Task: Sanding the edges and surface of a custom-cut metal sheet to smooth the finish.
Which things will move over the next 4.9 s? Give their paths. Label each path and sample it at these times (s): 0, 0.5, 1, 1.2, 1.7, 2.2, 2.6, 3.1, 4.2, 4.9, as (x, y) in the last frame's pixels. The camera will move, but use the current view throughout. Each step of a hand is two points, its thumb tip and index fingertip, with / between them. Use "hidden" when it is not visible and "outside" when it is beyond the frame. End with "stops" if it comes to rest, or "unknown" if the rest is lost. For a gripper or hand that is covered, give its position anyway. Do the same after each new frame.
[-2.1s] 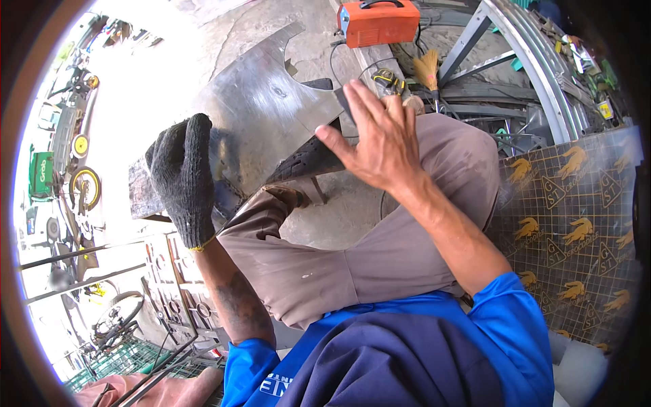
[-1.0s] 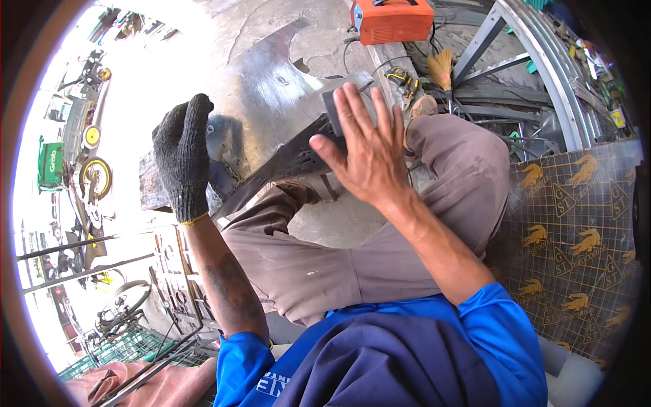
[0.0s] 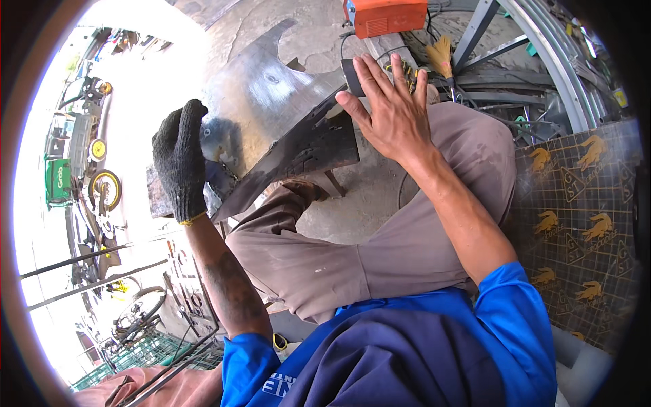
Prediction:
cut sheet-metal shell with U-shaped notch: (256, 110) (259, 106) (255, 109) (257, 108) (253, 106) (252, 108) (253, 109) (256, 108) (258, 117) (257, 126)
small dark sandpaper piece: (353, 77) (319, 112) (336, 92) (307, 126) (321, 97) (342, 84) (351, 84) (329, 98) (373, 81) (366, 89)
left hand: (194, 113)/(200, 105) (191, 110)/(199, 103) (192, 124)/(197, 105) (195, 126)/(199, 106) (191, 112)/(197, 101) (193, 122)/(196, 100) (195, 124)/(197, 101) (194, 123)/(198, 102) (209, 120)/(205, 120) (212, 123)/(203, 123)
right hand: (328, 121)/(350, 66) (309, 152)/(328, 81) (322, 136)/(339, 74) (303, 164)/(317, 94) (303, 134)/(328, 76) (357, 109)/(348, 77) (356, 103)/(351, 68) (335, 125)/(321, 89) (378, 98)/(373, 70) (366, 101)/(363, 74)

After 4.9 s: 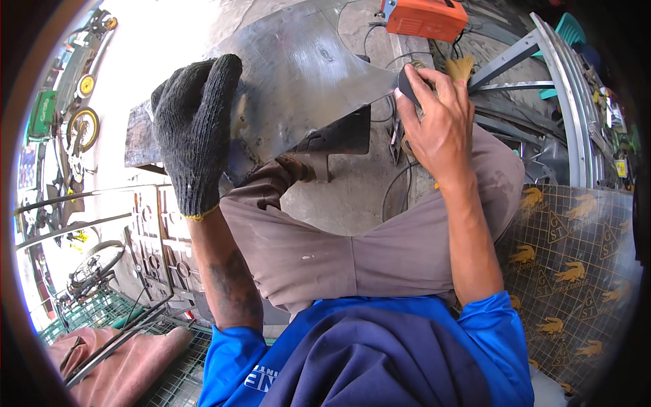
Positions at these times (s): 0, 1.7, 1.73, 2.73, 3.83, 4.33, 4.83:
cut sheet-metal shell with U-shaped notch: (287, 86) (293, 86) (291, 87) (283, 86) (291, 76) (267, 91) (255, 89)
small dark sandpaper piece: (407, 85) (345, 125) (361, 112) (331, 142) (339, 116) (335, 170) (435, 170)
left hand: (237, 67)/(222, 65) (245, 78)/(228, 78) (245, 79)/(228, 78) (242, 66)/(232, 66) (216, 74)/(221, 60) (194, 37)/(200, 42) (198, 36)/(199, 46)
right hand: (402, 97)/(409, 70) (357, 131)/(355, 98) (354, 134)/(352, 100) (334, 157)/(324, 120) (340, 135)/(346, 101) (317, 198)/(319, 180) (444, 169)/(433, 156)

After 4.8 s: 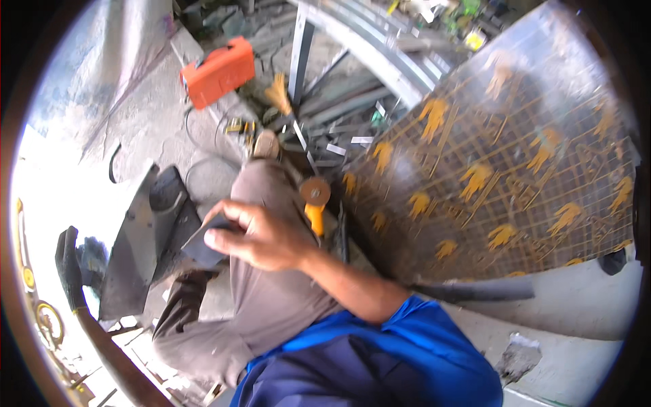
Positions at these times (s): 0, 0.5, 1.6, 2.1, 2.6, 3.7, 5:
cut sheet-metal shell with U-shaped notch: (124, 242) (112, 251) (121, 244) (119, 239) (118, 239) (111, 383) (104, 301)
small dark sandpaper piece: (206, 244) (212, 356) (228, 305) (242, 288) (261, 273) (325, 180) (313, 215)
left hand: (69, 231)/(75, 235) (53, 239)/(55, 234) (73, 236)/(78, 239) (74, 237)/(79, 239) (76, 240)/(80, 242) (104, 259)/(104, 262) (67, 205)/(70, 204)
right hand: (206, 242)/(204, 233) (218, 362)/(207, 348) (224, 305)/(220, 297) (237, 284)/(233, 281) (262, 267)/(254, 265) (326, 178)/(318, 173) (307, 205)/(305, 201)

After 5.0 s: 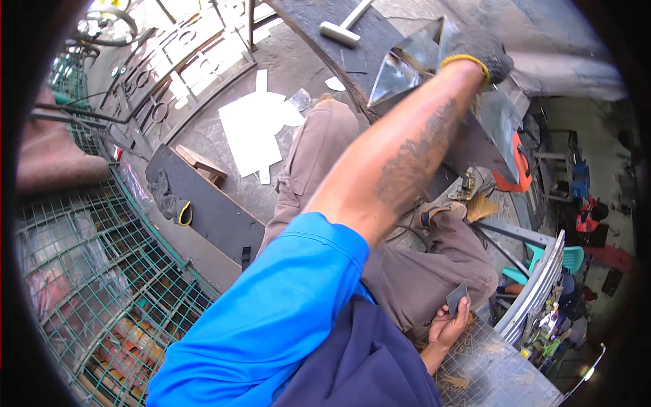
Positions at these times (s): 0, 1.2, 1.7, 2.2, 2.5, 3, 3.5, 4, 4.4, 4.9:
cut sheet-metal shell with U-shaped notch: (453, 102) (479, 121) (491, 118) (518, 134) (525, 142) (577, 224) stops
small dark sandpaper piece: (457, 299) (492, 243) (492, 198) (507, 251) (511, 291) (523, 298) (516, 300) (540, 293) hidden hidden
left hand: (504, 58)/(491, 50) (482, 79)/(470, 73) (462, 70)/(450, 67) (475, 108)/(467, 99) (494, 114)/(484, 107) (542, 254)/(550, 243) (535, 263)/(546, 241) (533, 258)/(546, 239) (546, 273)/(552, 258) (542, 277)/(548, 261)
right hand: (468, 298)/(464, 292) (491, 248)/(499, 244) (499, 199)/(492, 203) (512, 254)/(501, 258) (516, 295)/(505, 295) (526, 302)/(514, 302) (520, 297)/(514, 297) (540, 295)/(536, 293) (581, 325)/(573, 324) (533, 334)/(531, 334)

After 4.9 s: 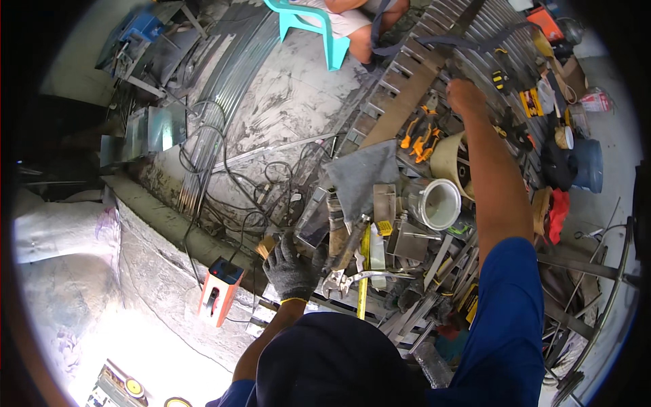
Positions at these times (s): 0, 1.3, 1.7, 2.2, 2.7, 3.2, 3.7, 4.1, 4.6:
small dark sandpaper piece: hidden hidden (230, 398) outside hidden hidden hidden hidden hidden
metal file with black and yellow handle: hidden (494, 71) (206, 339) (288, 391) (289, 358) (282, 364) (293, 378) (316, 399) outside
left hand: (321, 250)/(286, 233) (327, 244)/(288, 222) (276, 363)/(263, 354) outside outside outside outside outside outside
right hand: (455, 95)/(453, 92) (517, 67)/(521, 54) (166, 389)/(173, 359) outside/(278, 399) (264, 381)/(274, 369) (273, 386)/(282, 376) (275, 398)/(283, 386) outside outside/(299, 406)

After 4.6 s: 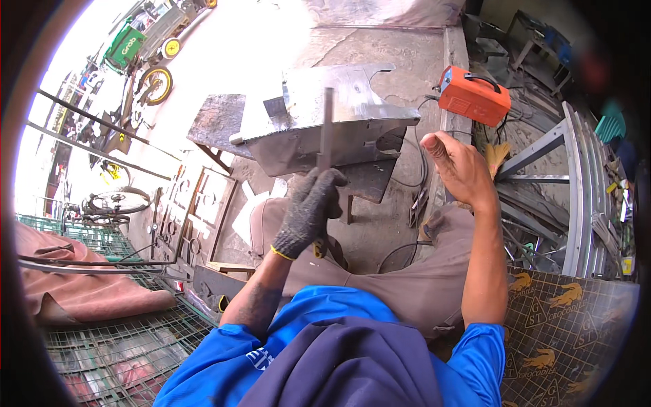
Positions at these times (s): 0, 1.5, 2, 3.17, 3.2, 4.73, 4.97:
small dark sandpaper piece: hidden (440, 207) (465, 192) (445, 192) (439, 190) (355, 171) (403, 136)
metal file with black and yellow handle: (324, 168) (326, 101) (213, 261) (247, 283) (248, 290) hidden hidden
left hand: (328, 176)/(341, 181) (268, 52)/(290, 45) (218, 265)/(213, 263) (238, 276)/(228, 271) (231, 268)/(222, 263) (345, 169)/(346, 162) (268, 86)/(270, 78)
right hand: (424, 139)/(434, 152) (389, 180)/(394, 157) (423, 155)/(423, 147) (422, 164)/(423, 152) (421, 164)/(420, 151) (360, 165)/(354, 156) (377, 142)/(374, 132)

